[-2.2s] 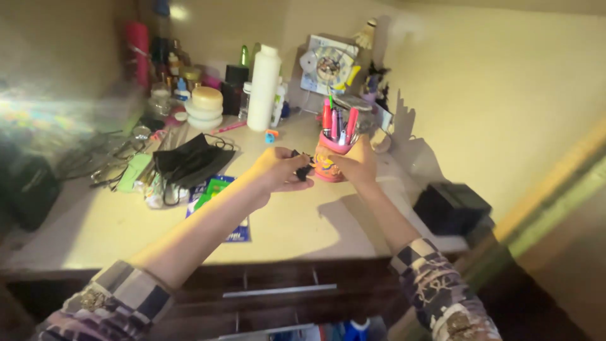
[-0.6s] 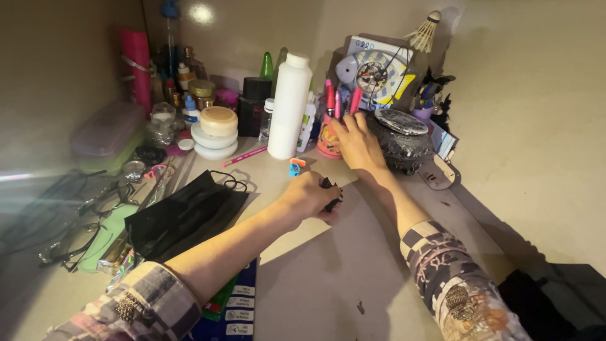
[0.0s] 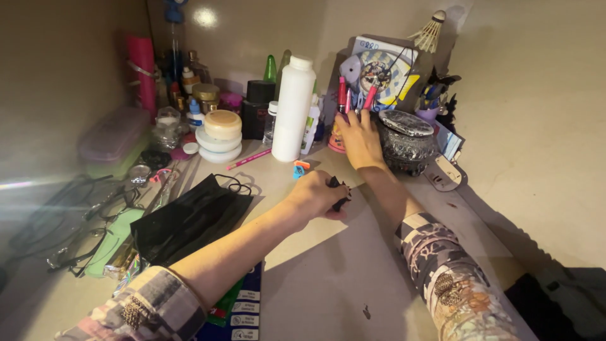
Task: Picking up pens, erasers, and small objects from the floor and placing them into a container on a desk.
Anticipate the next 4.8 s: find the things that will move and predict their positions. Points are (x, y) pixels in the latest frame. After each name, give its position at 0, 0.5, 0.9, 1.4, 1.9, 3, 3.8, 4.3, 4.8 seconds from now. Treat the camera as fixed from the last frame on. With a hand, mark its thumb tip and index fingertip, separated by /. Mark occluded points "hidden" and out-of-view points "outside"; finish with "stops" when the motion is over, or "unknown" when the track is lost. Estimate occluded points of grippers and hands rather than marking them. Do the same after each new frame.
small black clip: (339, 193) (333, 181) (392, 158) (447, 107) (454, 81) hidden hidden hidden hidden
left hand: (347, 189)/(340, 198) (338, 177)/(335, 178) (408, 150)/(401, 151) (458, 99)/(438, 101) (441, 120)/(447, 117) (453, 128)/(457, 129) (478, 218)/(462, 207) outside outside
right hand: (347, 134)/(338, 115) (351, 141)/(347, 131) (405, 158)/(394, 158) (410, 203)/(410, 196) (409, 191)/(409, 187) (401, 192)/(405, 189) (455, 159)/(419, 148) (584, 287)/(503, 219) outside

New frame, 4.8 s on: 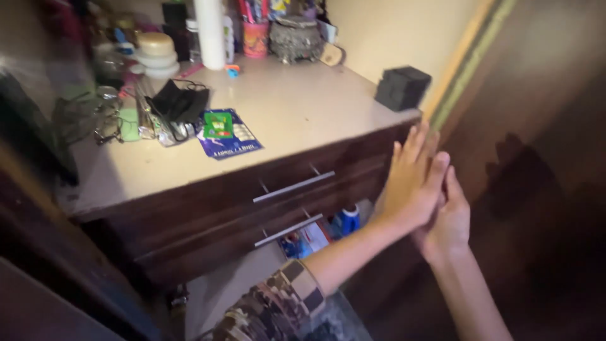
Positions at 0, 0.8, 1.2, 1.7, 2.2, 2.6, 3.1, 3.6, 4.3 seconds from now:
orange triangular eraser: hidden hidden outside outside outside outside outside (402, 336) (356, 95)
left hand: (448, 162)/(440, 135) outside outside outside outside outside outside (399, 312)/(404, 322) (357, 81)/(354, 84)
right hand: (453, 169)/(425, 151) outside outside outside outside outside outside (420, 312)/(410, 309) (366, 75)/(352, 86)

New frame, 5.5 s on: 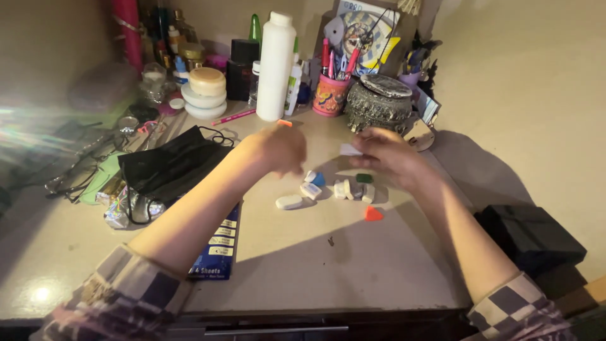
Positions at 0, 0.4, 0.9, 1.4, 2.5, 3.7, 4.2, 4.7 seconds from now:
flat white eraser: (350, 150) (343, 158) (347, 144) (333, 122) hidden (334, 119) stops
small white eraser: (310, 176) (303, 185) (312, 144) hidden hidden (325, 118) stops
left hand: (298, 175)/(290, 169) (288, 210)/(284, 197) (321, 143)/(311, 141) (330, 136)/(324, 122) (320, 115)/(323, 112) (297, 142)/(300, 124) (327, 123)/(330, 102) (320, 115)/(325, 110)
right hand: (359, 142)/(358, 143) (351, 164)/(345, 155) (347, 150)/(355, 145) (338, 132)/(345, 123) (347, 120)/(346, 118) (324, 204)/(311, 184) (348, 119)/(343, 110) (332, 116)/(339, 108)

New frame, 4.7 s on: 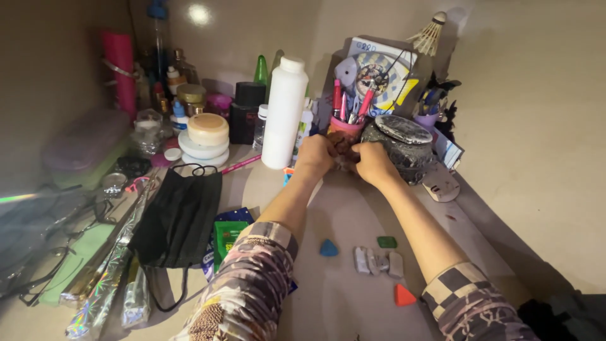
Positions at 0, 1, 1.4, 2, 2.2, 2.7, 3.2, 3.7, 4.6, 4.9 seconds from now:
green eraser: (386, 242) (386, 242) (386, 242) (386, 242) (386, 242) (386, 242) (386, 242) (386, 242) (373, 228) hidden
greyish white eraser: (361, 260) (361, 260) (365, 259) (350, 188) (345, 169) hidden hidden hidden hidden hidden
thin greyish eraser: (372, 261) (372, 261) (374, 264) (384, 209) (372, 171) hidden hidden hidden hidden hidden
rectangular grey eraser: (396, 264) (396, 264) (396, 264) (396, 264) (396, 264) (396, 264) (396, 264) (396, 264) (425, 246) (395, 176)
left hand: (330, 160)/(335, 155) (343, 147)/(341, 141) (350, 277)/(342, 241) (350, 225)/(355, 200) (340, 172)/(334, 153) (336, 158)/(336, 152) (334, 164)/(337, 151) (342, 151)/(338, 143) (383, 226)/(388, 220) (348, 155)/(332, 153)
right hand: (344, 163)/(351, 154) (369, 174)/(363, 157) (387, 281)/(378, 259) (391, 227)/(386, 207) (380, 182)/(380, 166) (357, 157)/(350, 142) (359, 161)/(347, 146) (361, 167)/(361, 146) (422, 271)/(413, 252) (401, 179)/(406, 174)

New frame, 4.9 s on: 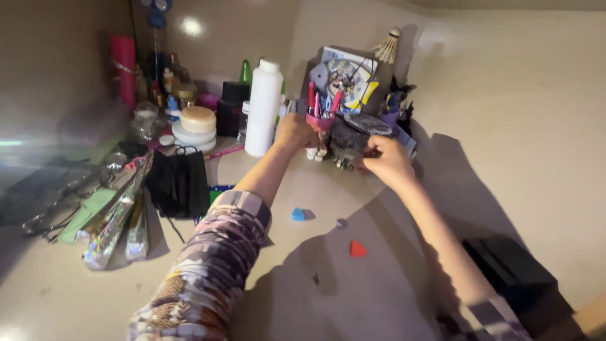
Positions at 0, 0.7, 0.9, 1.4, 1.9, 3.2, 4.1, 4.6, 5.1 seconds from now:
orange triangular eraser: (357, 249) (357, 249) (357, 249) (357, 249) (357, 249) (357, 249) (357, 249) (354, 246) (340, 193)
rectangular grey eraser: (360, 159) hidden hidden hidden hidden (325, 147) hidden hidden hidden
left hand: (323, 144)/(309, 143) (314, 144)/(311, 136) (316, 138)/(307, 138) (315, 139)/(305, 138) (321, 141)/(308, 140) (307, 146)/(307, 140) (308, 223)/(303, 212) (327, 127)/(320, 125) (317, 137)/(314, 129)
right hand: (364, 161)/(368, 156) (317, 144)/(326, 147) (321, 149)/(328, 147) (329, 148)/(324, 142) (331, 151)/(324, 148) (333, 153)/(332, 143) (348, 228)/(340, 221) (358, 252)/(355, 246) (345, 210)/(336, 206)

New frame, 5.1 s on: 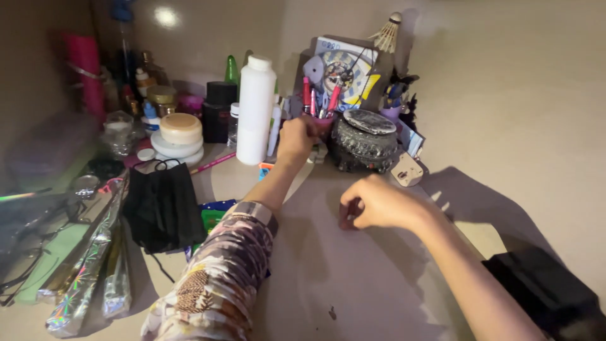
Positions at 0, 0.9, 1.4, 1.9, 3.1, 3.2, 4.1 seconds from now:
orange triangular eraser: (348, 204) (324, 136) (320, 137) (317, 137) stops
left hand: (317, 140)/(313, 131) (310, 133)/(314, 125) (311, 135)/(316, 128) (310, 134)/(313, 129) (314, 136)/(309, 128) (309, 133)/(302, 132) (312, 125)/(307, 128)
right hand: (357, 225)/(347, 221) (324, 131)/(328, 126) (328, 135)/(329, 129) (332, 137)/(327, 136) (336, 142)/(333, 132) (336, 148)/(335, 138) (336, 141)/(333, 143)

